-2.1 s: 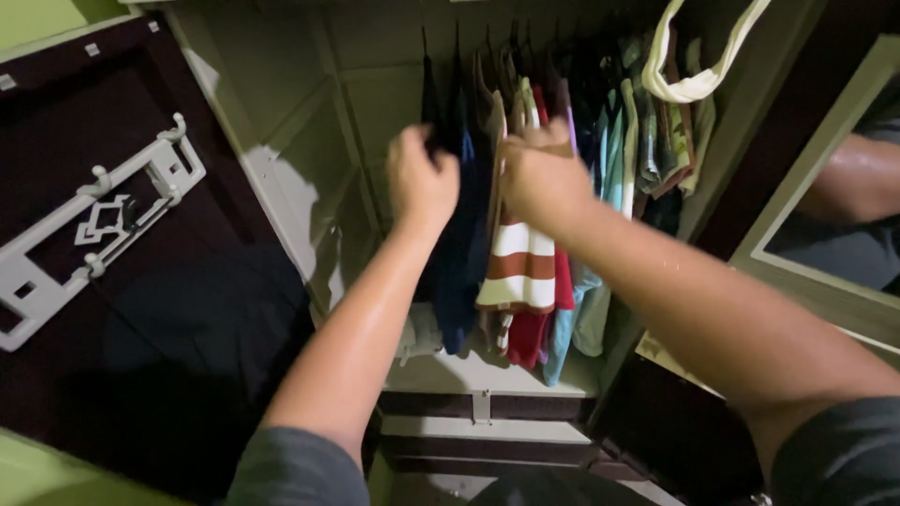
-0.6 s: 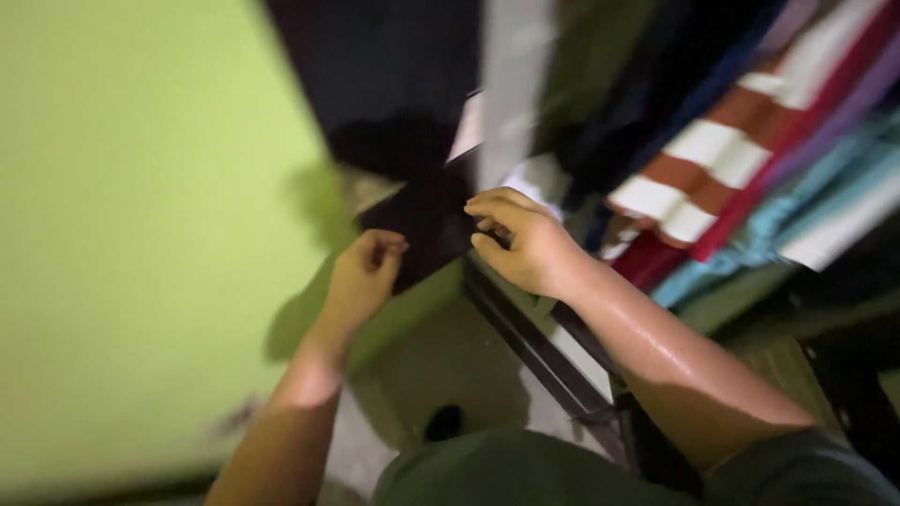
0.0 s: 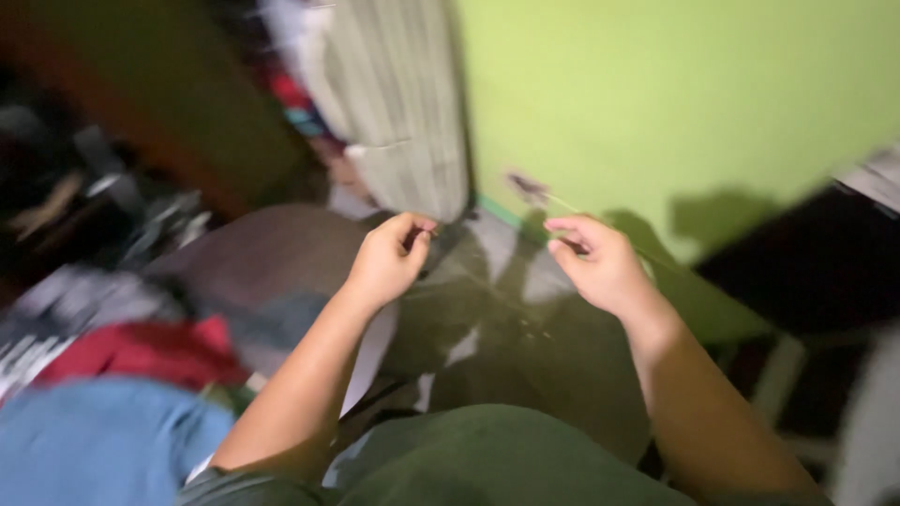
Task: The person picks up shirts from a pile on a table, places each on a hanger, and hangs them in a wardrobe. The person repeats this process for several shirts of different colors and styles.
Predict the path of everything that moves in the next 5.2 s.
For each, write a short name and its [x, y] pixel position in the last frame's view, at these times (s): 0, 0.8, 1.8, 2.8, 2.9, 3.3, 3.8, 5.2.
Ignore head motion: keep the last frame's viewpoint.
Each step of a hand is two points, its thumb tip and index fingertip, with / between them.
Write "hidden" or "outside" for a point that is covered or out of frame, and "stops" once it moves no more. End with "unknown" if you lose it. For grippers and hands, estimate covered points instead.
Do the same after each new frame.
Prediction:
blue pocket t-shirt: [105, 443] [105, 443] [105, 443] [105, 443] [105, 443] [105, 443] [105, 443] [57, 495]
left hand: [425, 236]/[428, 227] [122, 441]/[74, 419] outside outside outside outside outside outside
right hand: [552, 245]/[550, 226] [192, 381]/[186, 362] outside outside outside outside outside outside

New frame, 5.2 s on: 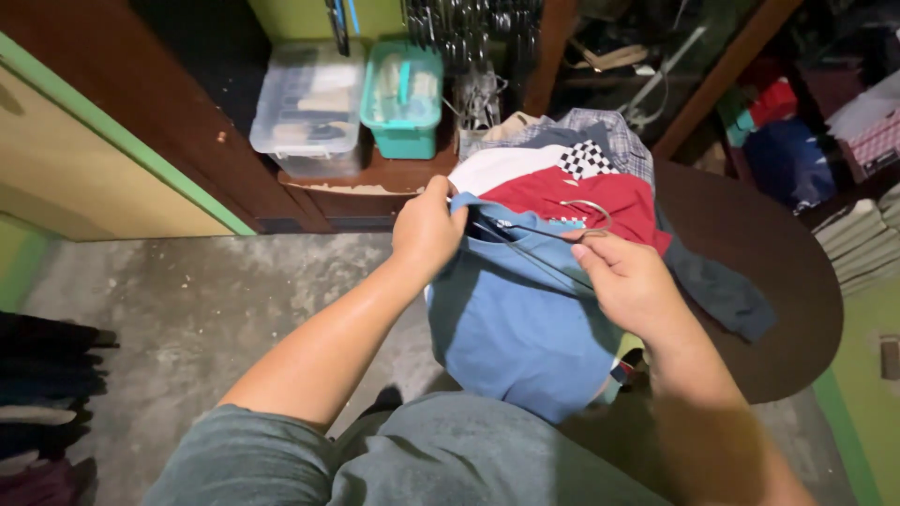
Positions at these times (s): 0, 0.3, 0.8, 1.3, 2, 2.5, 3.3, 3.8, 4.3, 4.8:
blue pocket t-shirt: [520, 316] [487, 321] [334, 333] [107, 297] [162, 345] [294, 429] outside outside outside outside
black wire hanger: [555, 246] [491, 233] [347, 269] [96, 198] [185, 275] [340, 414] outside outside outside outside
left hand: [465, 204]/[452, 199] [483, 223]/[468, 207] [295, 257]/[289, 237] [38, 216]/[16, 204] [141, 271]/[128, 255] [263, 320]/[271, 295] [573, 366]/[561, 360] outside outside outside
right hand: [576, 254]/[565, 242] [485, 247]/[480, 240] [392, 261]/[375, 237] [284, 292]/[290, 272] [282, 335]/[292, 315] [418, 459]/[452, 400] outside outside outside outside

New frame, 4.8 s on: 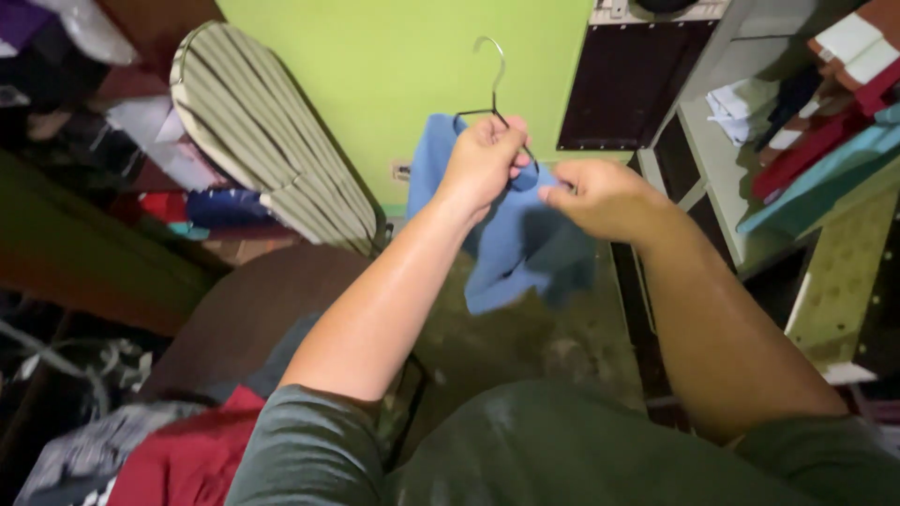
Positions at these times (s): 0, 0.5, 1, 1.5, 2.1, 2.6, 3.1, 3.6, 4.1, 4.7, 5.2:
blue pocket t-shirt: [513, 239] [502, 166] [524, 49] outside [844, 69] outside outside outside outside hidden hidden
black wire hanger: [494, 118] [534, 61] outside outside outside outside outside hidden hidden hidden hidden
left hand: [523, 127]/[525, 132] [557, 98]/[561, 122] outside/[648, 21] outside outside outside outside [785, 100]/[814, 92] [467, 100]/[469, 104] [209, 258]/[201, 250] [154, 481]/[94, 484]
right hand: [544, 192]/[555, 195] [543, 129]/[542, 121] [626, 84]/[634, 89] [792, 49]/[784, 49] outside outside [854, 90]/outside [674, 37]/[689, 30] [453, 59]/[457, 52] [305, 197]/[300, 193] [173, 334]/[164, 332]

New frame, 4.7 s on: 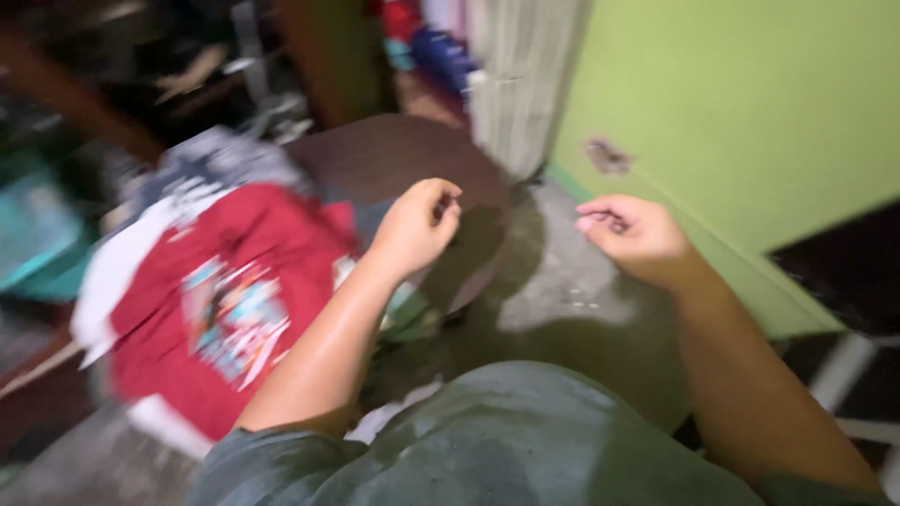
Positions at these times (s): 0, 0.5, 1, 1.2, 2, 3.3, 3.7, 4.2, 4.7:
red graphic t-shirt: [225, 309] [225, 309] [225, 309] [225, 309] [225, 309] [268, 270] [298, 269] [295, 267] [279, 266]
black wire hanger: hidden hidden hidden hidden outside [302, 234] [366, 266] [336, 255] [229, 243]
left hand: [454, 210]/[453, 194] [266, 327]/[232, 291] [196, 328]/[169, 306] [122, 317]/[121, 303] outside [160, 187]/[162, 190] [214, 198]/[204, 197] [202, 219]/[192, 223] [132, 210]/[135, 213]
right hand: [586, 225]/[582, 212] [373, 256]/[368, 245] [270, 271]/[266, 265] [205, 260]/[200, 253] outside [291, 229]/[300, 214] [368, 247]/[368, 237] [332, 250]/[327, 239] [246, 233]/[245, 231]

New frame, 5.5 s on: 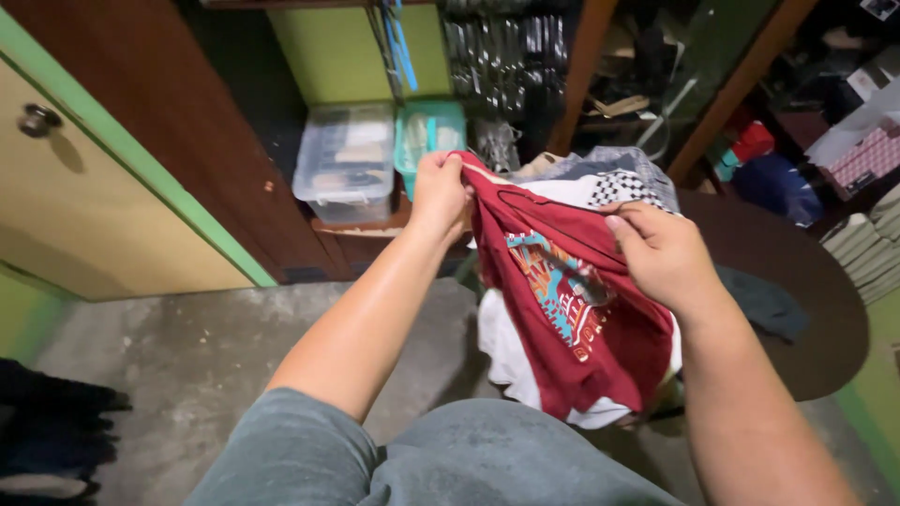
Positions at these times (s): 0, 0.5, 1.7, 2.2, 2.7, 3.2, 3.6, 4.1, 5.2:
red graphic t-shirt: [570, 295] [294, 326] [263, 384] [291, 339] [269, 354] [182, 343] [322, 410] outside [244, 402]
black wire hanger: [584, 218] [375, 251] [359, 329] [416, 304] [383, 338] [347, 337] [453, 360] [640, 422] [419, 319]
left hand: [460, 155]/[469, 161] [275, 222]/[276, 217] [258, 284]/[263, 284] [290, 309]/[297, 299] [304, 283]/[298, 281] [318, 311]/[313, 300] [392, 329]/[392, 320] [545, 367]/[532, 354] [311, 247]/[299, 235]
right hand: [616, 220]/[608, 213] [350, 269]/[354, 249] [353, 351]/[363, 349] [410, 303]/[410, 312] [366, 339]/[368, 340] [333, 334]/[329, 328] [444, 359]/[437, 351] [591, 490]/[608, 455] [474, 397]/[497, 380]

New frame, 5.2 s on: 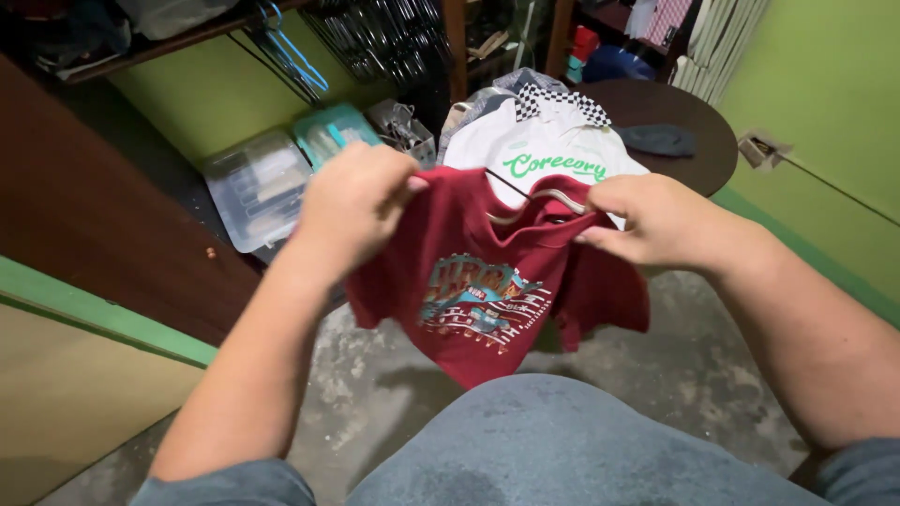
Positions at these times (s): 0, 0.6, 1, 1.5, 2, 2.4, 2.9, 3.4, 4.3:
red graphic t-shirt: [485, 281] [533, 283] [605, 287] [782, 287] outside outside outside outside outside
black wire hanger: [532, 197] [603, 196] [700, 180] outside outside outside outside outside outside
left hand: [422, 183]/[410, 177] [465, 206]/[463, 187] [587, 164]/[577, 153] [820, 180]/[813, 163] outside outside outside outside unknown
right hand: [588, 242]/[600, 219] [657, 245]/[661, 180] [780, 307]/[775, 277] outside outside outside outside outside outside

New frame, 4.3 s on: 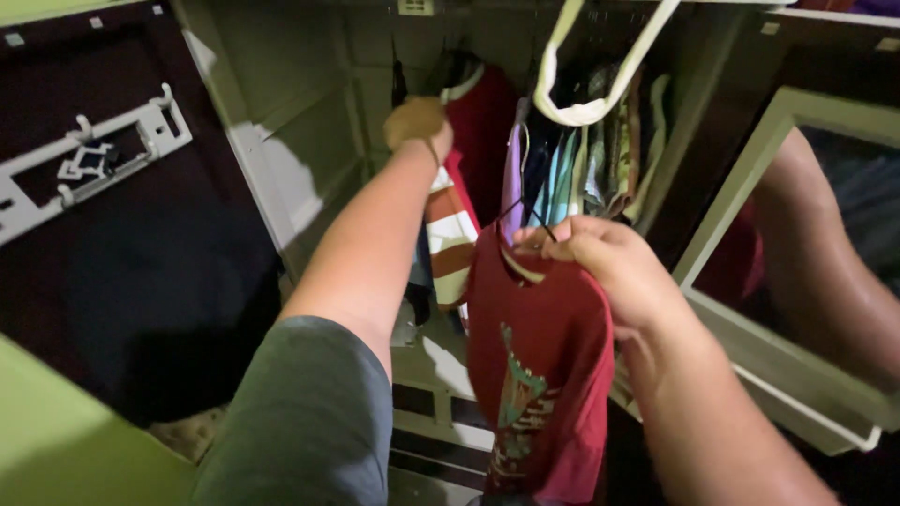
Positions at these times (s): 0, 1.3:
red graphic t-shirt: [541, 372] [525, 222]
black wire hanger: [523, 214] [514, 97]
black shirt: [399, 91] [432, 179]
brown and white striped shirt: [450, 232] [506, 256]
plain red shirt: [481, 141] [521, 347]
left hand: [432, 117]/[432, 119] [454, 127]/[412, 115]
right hand: [558, 243]/[556, 244] [492, 111]/[499, 110]

